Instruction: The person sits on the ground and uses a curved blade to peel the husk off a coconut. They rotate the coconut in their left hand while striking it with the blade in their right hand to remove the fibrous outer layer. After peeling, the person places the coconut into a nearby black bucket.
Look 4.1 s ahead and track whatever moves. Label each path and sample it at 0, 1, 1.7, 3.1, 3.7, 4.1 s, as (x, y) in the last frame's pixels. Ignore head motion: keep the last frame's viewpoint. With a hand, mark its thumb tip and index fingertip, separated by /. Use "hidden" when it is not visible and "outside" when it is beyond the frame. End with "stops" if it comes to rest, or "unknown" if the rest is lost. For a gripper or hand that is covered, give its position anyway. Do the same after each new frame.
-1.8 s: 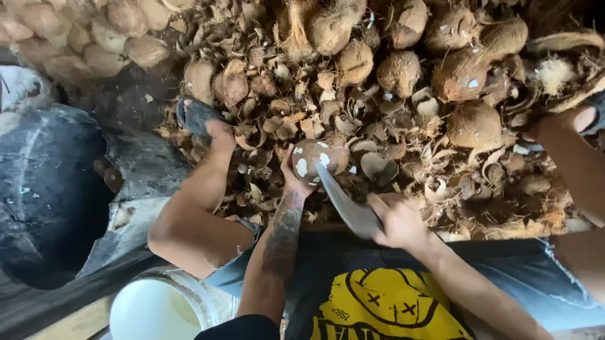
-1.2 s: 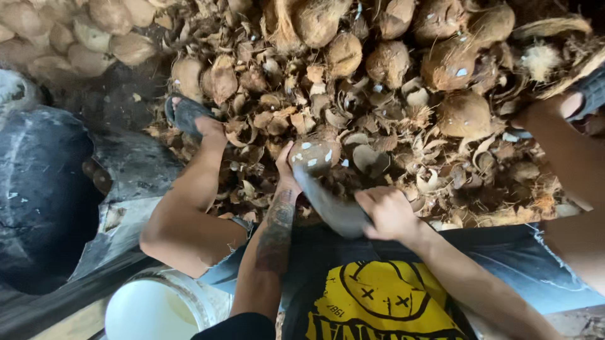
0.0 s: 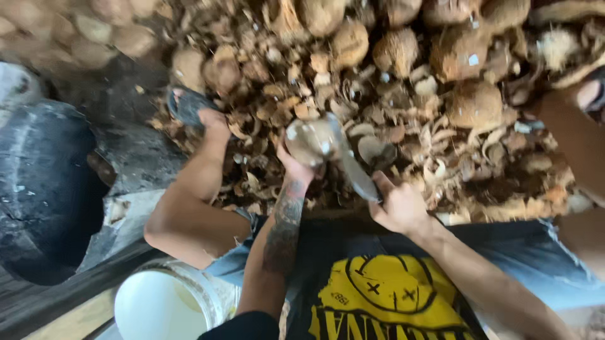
curved metal blade: (354, 170) (335, 208) (367, 180) (364, 208) (373, 156) (331, 205)
smooth peeled coconut with white patches: (309, 142) (300, 142) (321, 159) (319, 142) (313, 148) (310, 149)
left hand: (283, 136)/(304, 129) (273, 138)/(286, 129) (299, 144)/(310, 146) (295, 126)/(318, 127) (285, 126)/(303, 124) (291, 133)/(307, 134)
right hand: (369, 213)/(374, 195) (360, 226)/(366, 208) (381, 217)/(384, 195) (379, 220)/(379, 215) (378, 196)/(386, 188) (371, 223)/(372, 201)

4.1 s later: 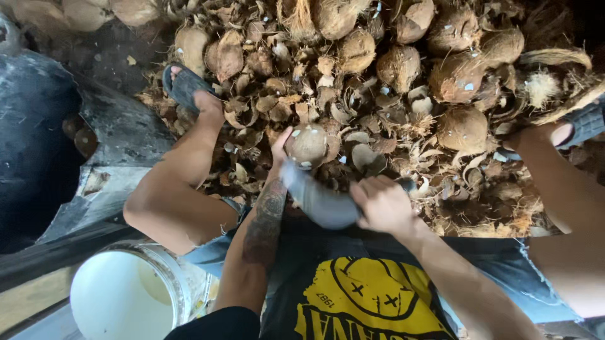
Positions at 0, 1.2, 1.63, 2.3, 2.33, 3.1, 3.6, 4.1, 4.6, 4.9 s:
curved metal blade: (321, 203) (338, 166) (373, 138) (379, 136) (379, 137) hidden hidden hidden hidden hidden
smooth peeled coconut with white patches: (307, 146) (308, 144) (311, 138) (313, 131) (313, 130) (312, 127) (221, 112) (17, 90) (66, 98) (81, 110)
large cracked black bucket: (47, 151) (47, 151) (47, 151) (47, 151) (47, 151) (47, 151) (47, 151) (44, 160) (20, 163) (15, 168)
left hand: (291, 128)/(305, 131) (289, 130)/(307, 133) (289, 126)/(314, 125) (291, 118)/(312, 122) (291, 118)/(312, 121) (305, 102)/(310, 98) (168, 124)/(176, 107) (119, 158)/(129, 174) (111, 169)/(126, 181) (104, 172)/(120, 183)
right hand: (360, 225)/(361, 205) (352, 206)/(356, 200) (362, 179)/(375, 173) (375, 175)/(390, 166) (376, 174)/(390, 166) (323, 113)/(328, 92) (229, 78)/(226, 85) (20, 108)/outside (100, 106)/(75, 105) (101, 110)/(93, 110)

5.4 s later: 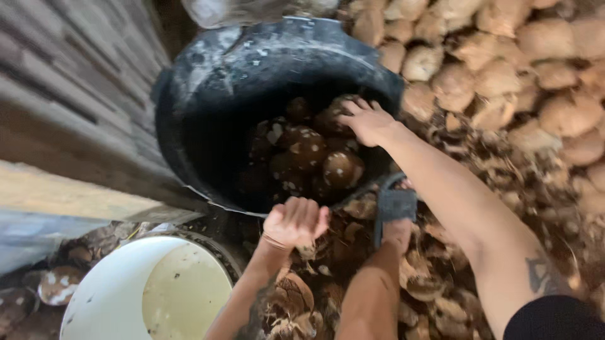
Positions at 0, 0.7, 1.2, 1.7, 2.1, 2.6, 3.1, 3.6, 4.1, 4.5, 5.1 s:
smooth peeled coconut with white patches: (344, 114) (363, 116) stops
brown fibrous coconut: (449, 214) (449, 214) (449, 214) (449, 214) (452, 216) (431, 205) (461, 252) outside outside outside outside
large cracked black bucket: (279, 115) (289, 116) (295, 119) (299, 127) stops
left hand: (327, 214)/(310, 224) (306, 197)/(291, 207) (308, 176)/(284, 183) (426, 186)/(417, 172) (496, 237)/(482, 231) (448, 238)/(444, 199) (503, 266)/(494, 245) outside outside outside outside/(453, 339)
right hand: (349, 138)/(340, 124) (513, 262)/(507, 264) outside outside outside outside outside outside outside outside outside

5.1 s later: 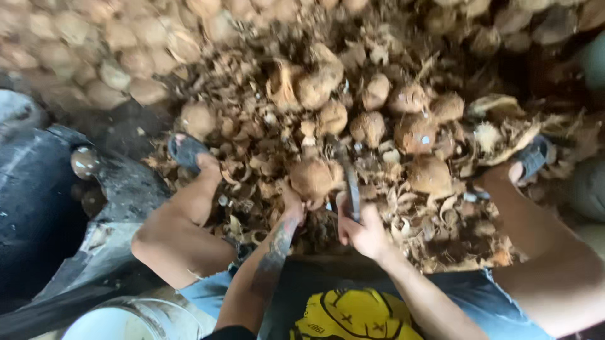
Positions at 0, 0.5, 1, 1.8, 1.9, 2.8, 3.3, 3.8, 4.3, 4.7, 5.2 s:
curved metal blade: (351, 184) (356, 181) (355, 196) (360, 178) (356, 181) (348, 170) stops
brown fibrous coconut: (313, 178) (313, 178) (309, 177) (302, 177) (304, 177) (312, 191) (327, 209) (322, 187) (332, 216) (332, 208) (327, 191)
tuft of coconut husk fiber: hidden hidden hidden (335, 172) (338, 175) (333, 200) (295, 221) (316, 190) (327, 183) (380, 131) hidden
left hand: (283, 175)/(294, 176) (290, 177)/(301, 178) (285, 182)/(300, 184) (279, 176)/(301, 169) (281, 176)/(303, 170) (304, 178)/(327, 177) (310, 189)/(344, 188) (305, 176)/(327, 175) (325, 197)/(325, 176) (325, 202)/(348, 180) (322, 176)/(321, 175)
right hand: (342, 225)/(350, 225) (343, 228)/(345, 251) (346, 231)/(346, 254) (348, 211)/(361, 201) (343, 210)/(358, 200) (346, 194)/(338, 192) (441, 129)/(441, 136) (314, 213)/(323, 184) (321, 207)/(330, 195) (359, 162)/(361, 153) (368, 151)/(361, 142)

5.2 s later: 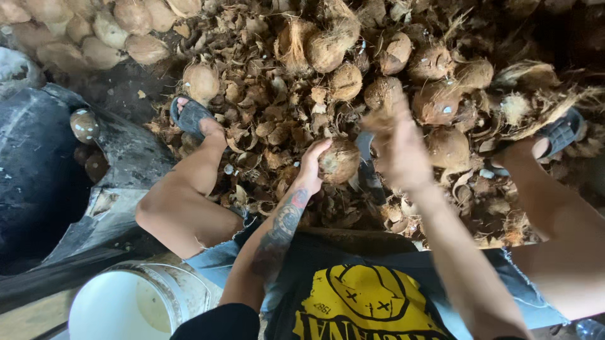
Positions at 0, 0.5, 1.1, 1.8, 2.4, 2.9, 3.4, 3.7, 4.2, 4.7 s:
brown fibrous coconut: (337, 161) (342, 155) (341, 157) (349, 158) (337, 169) (336, 164) (336, 161) (333, 160) (324, 163) (318, 160)
small clump of husk fiber: hidden (350, 139) (369, 118) hidden hidden hidden hidden hidden hidden hidden
small clump of husk fiber: hidden hidden hidden hidden hidden (342, 148) (437, 107) hidden hidden hidden
left hand: (333, 144)/(332, 143) (332, 140)/(331, 142) (332, 138)/(333, 138) (330, 143)/(339, 145) (318, 146)/(341, 147) (326, 146)/(334, 159) (324, 140)/(334, 150) (321, 139)/(335, 149) (308, 146)/(323, 145) (306, 147)/(322, 147)
right hand: (389, 118)/(380, 108) (342, 155)/(346, 152) (344, 148)/(353, 134) (397, 118)/(395, 123) (455, 111)/(455, 102) (334, 176)/(341, 164) (415, 130)/(417, 133) (356, 155)/(353, 147) (473, 116)/(471, 118) (524, 76)/(519, 68)

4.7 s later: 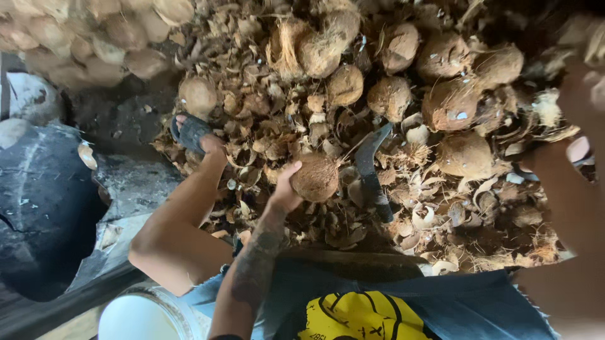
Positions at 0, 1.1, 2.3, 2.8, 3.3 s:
curved metal blade: (366, 162) (344, 167) (296, 272) (311, 248) (315, 258)
brown fibrous coconut: (315, 177) (293, 171) (309, 168) (306, 170) (309, 176)
left hand: (300, 166)/(319, 160) (268, 155)/(290, 147) (292, 156)/(305, 155) (287, 159)/(302, 155) (287, 162)/(303, 158)
right hand: (558, 64)/(552, 53) (365, 200)/(377, 182) (347, 266)/(353, 276) (347, 252)/(357, 265) (346, 259)/(359, 276)

